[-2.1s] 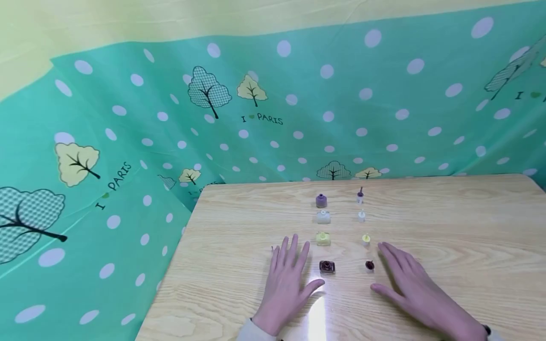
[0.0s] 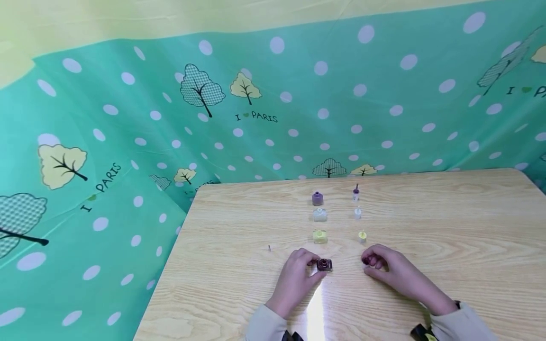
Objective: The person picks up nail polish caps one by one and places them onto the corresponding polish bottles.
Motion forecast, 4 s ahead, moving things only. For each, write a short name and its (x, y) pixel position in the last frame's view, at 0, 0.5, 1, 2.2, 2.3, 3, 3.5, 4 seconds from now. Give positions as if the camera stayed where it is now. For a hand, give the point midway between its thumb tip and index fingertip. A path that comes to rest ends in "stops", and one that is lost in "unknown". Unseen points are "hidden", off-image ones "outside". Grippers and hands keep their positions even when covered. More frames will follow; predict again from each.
dark red nail polish bottle: (324, 265) (322, 267) (317, 268) (312, 260) (312, 260) (311, 254) stops
white cap with dark red brush: (366, 262) (366, 264) (368, 261) (361, 249) (361, 248) (360, 241) (349, 246) (343, 249)
left hand: (321, 270) (319, 273) (314, 276) (310, 266) (310, 265) (309, 259) (312, 259) (314, 260)
right hand: (361, 267) (361, 269) (363, 265) (361, 254) (360, 252) (359, 243) (347, 248) (341, 253)

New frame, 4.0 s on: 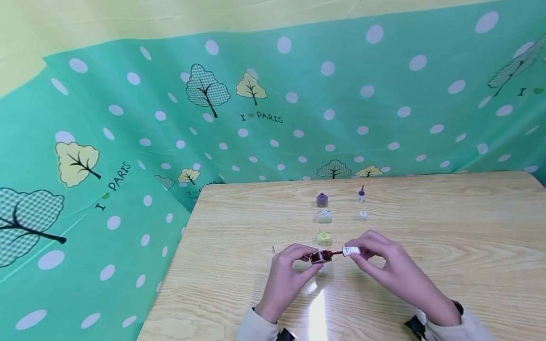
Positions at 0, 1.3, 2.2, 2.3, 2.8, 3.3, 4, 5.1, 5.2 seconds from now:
white cap with dark red brush: (350, 251) (339, 256) (340, 257) stops
right hand: (347, 255) (335, 260) (339, 261) (339, 258) (344, 261) stops

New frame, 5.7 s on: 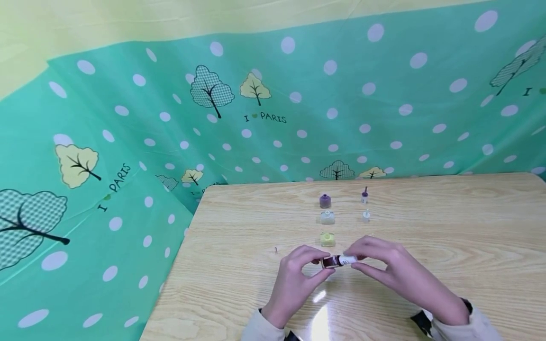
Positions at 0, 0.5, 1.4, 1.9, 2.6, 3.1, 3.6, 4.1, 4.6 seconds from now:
dark red nail polish bottle: (329, 262) (331, 263) (333, 266) (336, 268) (332, 266) (328, 267) (326, 269) stops
white cap with dark red brush: (347, 260) (347, 260) (347, 261) (349, 263) (343, 262) (337, 263) (335, 265) (330, 265) (325, 266)
left hand: (331, 268) (333, 269) (333, 272) (335, 274) (330, 271) (325, 271) (322, 274) stops
right hand: (348, 264) (347, 264) (347, 265) (349, 268) (346, 267) (352, 267) (362, 270) (366, 270) (371, 269)

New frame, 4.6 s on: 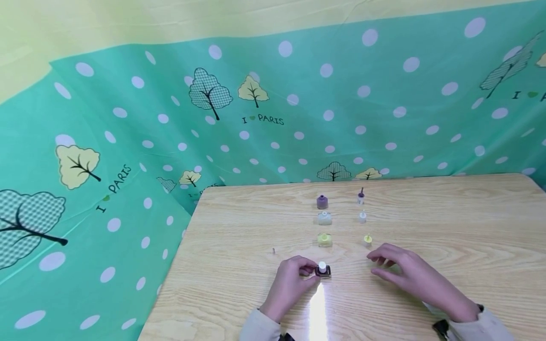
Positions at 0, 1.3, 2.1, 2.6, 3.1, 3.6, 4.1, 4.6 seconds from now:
yellow nail polish bottle: (325, 241) (325, 241) (325, 241) (325, 241) (325, 240) (324, 241) (317, 239) (312, 239)
left hand: (317, 276) (310, 260) (314, 249) (318, 244) (320, 244) (319, 246) (312, 244) (308, 245)
right hand: (368, 268) (373, 257) (369, 246) (365, 245) (364, 247) (364, 247) (364, 244) (364, 241)

